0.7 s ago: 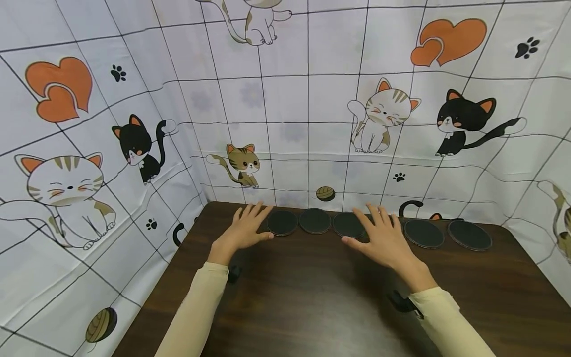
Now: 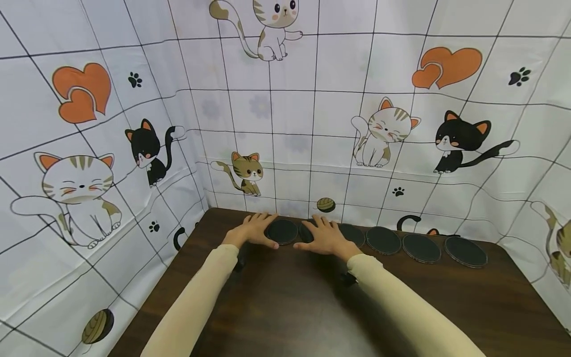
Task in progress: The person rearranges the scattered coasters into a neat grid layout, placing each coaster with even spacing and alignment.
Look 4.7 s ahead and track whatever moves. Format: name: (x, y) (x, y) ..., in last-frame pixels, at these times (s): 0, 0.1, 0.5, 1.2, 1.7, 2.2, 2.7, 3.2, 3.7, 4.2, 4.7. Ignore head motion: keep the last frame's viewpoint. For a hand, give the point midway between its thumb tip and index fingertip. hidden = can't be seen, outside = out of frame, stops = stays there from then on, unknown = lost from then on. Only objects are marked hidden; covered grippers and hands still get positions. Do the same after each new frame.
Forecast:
round dark coaster: (282, 231) (282, 231) (283, 231) (282, 232) (284, 230) (307, 239) (314, 271) (314, 279) stops
left hand: (281, 229) (279, 229) (279, 232) (281, 232) (284, 232) (303, 240) (311, 271) (310, 280) (309, 280) (308, 279) (310, 243)
right hand: (302, 232) (297, 233) (293, 233) (291, 235) (295, 233) (317, 241) (324, 272) (323, 282) (322, 283) (322, 282) (331, 253)

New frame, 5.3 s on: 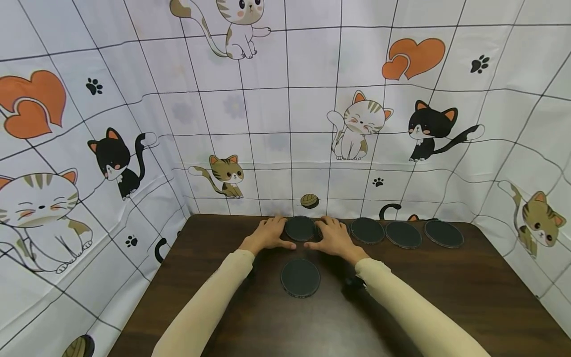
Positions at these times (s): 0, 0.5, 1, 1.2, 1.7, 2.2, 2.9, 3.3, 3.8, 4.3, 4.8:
round dark coaster: (301, 229) (300, 228) (301, 228) (301, 229) (301, 228) (305, 225) (337, 239) (347, 261) (346, 277) (342, 281) (341, 279)
left hand: (294, 231) (294, 229) (296, 229) (296, 230) (296, 230) (300, 226) (329, 242) (337, 261) (333, 278) stops
right hand: (313, 233) (311, 231) (310, 229) (310, 230) (309, 230) (316, 228) (350, 245) (359, 264) (357, 281) (354, 284) (353, 284)

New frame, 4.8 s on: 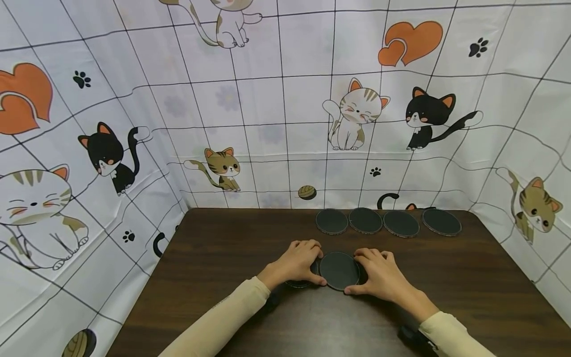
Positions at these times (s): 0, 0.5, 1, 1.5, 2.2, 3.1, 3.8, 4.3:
left hand: (327, 270) (326, 270) (327, 251) (328, 221) (325, 222) (326, 222) (326, 222) (334, 221)
right hand: (351, 274) (350, 274) (356, 250) (345, 230) (343, 225) (342, 224) (341, 224) (351, 222)

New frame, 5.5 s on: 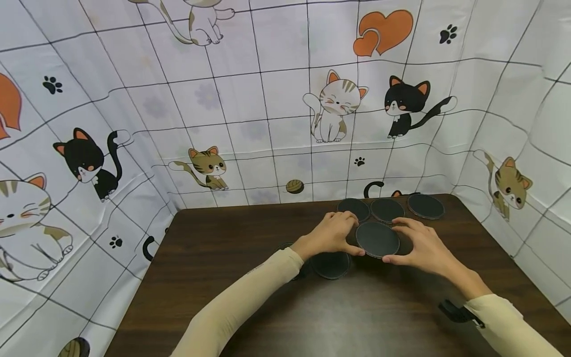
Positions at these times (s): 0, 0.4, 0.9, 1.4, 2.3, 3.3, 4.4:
round dark coaster: (377, 239) (377, 254) (372, 258) stops
left hand: (364, 239) (364, 256) (358, 260) (356, 260) (354, 245) (346, 214) (346, 214)
right hand: (389, 245) (389, 256) (383, 260) (382, 260) (382, 244) (367, 216) (363, 212)

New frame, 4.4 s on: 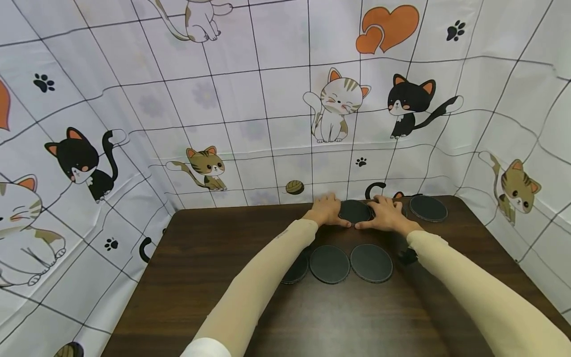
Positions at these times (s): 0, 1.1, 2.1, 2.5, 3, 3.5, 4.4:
round dark coaster: (354, 211) (354, 212) (329, 219) (307, 250) (292, 303) (286, 309) (287, 311)
left hand: (347, 215) (346, 215) (319, 224) (299, 256) (278, 309) (272, 317) (332, 231)
right hand: (364, 213) (362, 216) (340, 224) (321, 254) (304, 303) (299, 311) (361, 242)

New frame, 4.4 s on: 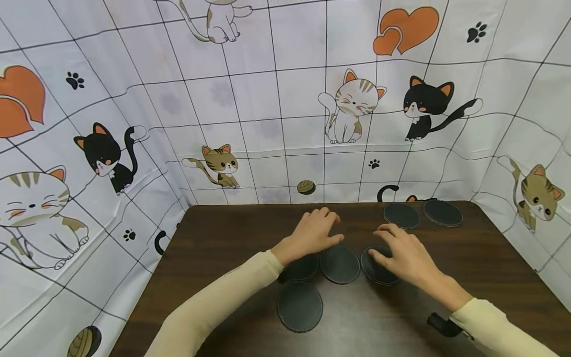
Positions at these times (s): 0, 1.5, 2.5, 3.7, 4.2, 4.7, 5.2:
round dark coaster: (401, 215) (401, 218) (399, 213) (360, 284) (349, 316) stops
left hand: (343, 231) (389, 222) (386, 216) (345, 292) (331, 327) (332, 328) (331, 321)
right hand: (373, 244) (412, 225) (410, 220) (374, 292) (364, 321) stops

